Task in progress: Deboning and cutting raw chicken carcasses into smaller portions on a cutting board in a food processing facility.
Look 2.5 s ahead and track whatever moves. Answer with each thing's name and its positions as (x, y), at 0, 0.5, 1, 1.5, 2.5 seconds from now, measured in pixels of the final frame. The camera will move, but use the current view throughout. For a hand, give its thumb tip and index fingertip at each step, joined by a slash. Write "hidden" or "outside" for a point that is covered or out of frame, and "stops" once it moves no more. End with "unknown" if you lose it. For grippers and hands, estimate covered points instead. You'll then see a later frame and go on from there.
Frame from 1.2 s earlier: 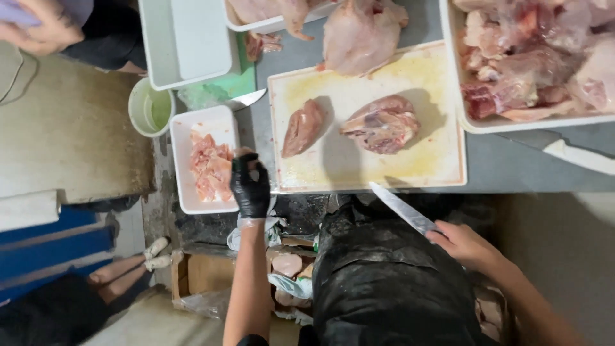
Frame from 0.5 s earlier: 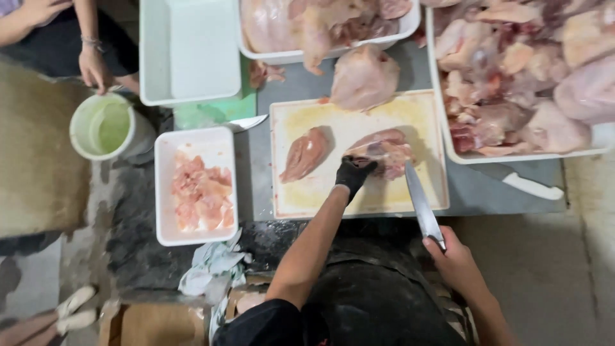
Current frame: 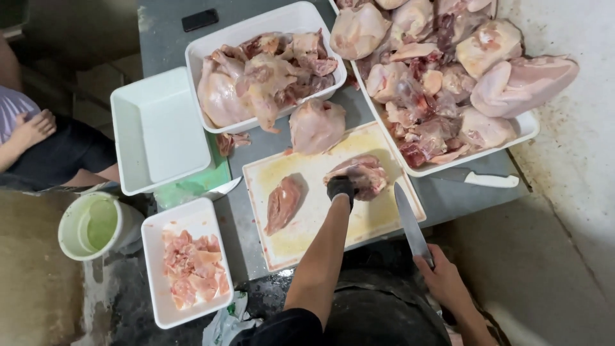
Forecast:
large kitchen knife: (411, 229) (424, 222) (391, 186) (384, 184) (386, 187)
skinless bone-in chicken breast: (359, 177) (364, 176) (374, 187) (373, 185) (372, 191)
left hand: (361, 160)/(362, 174) (352, 171)/(347, 171) (377, 206)/(355, 187) (369, 204)/(357, 194) (371, 212)/(357, 196)
right hand: (417, 258)/(421, 253) (431, 246)/(433, 238) (427, 209)/(404, 188) stops

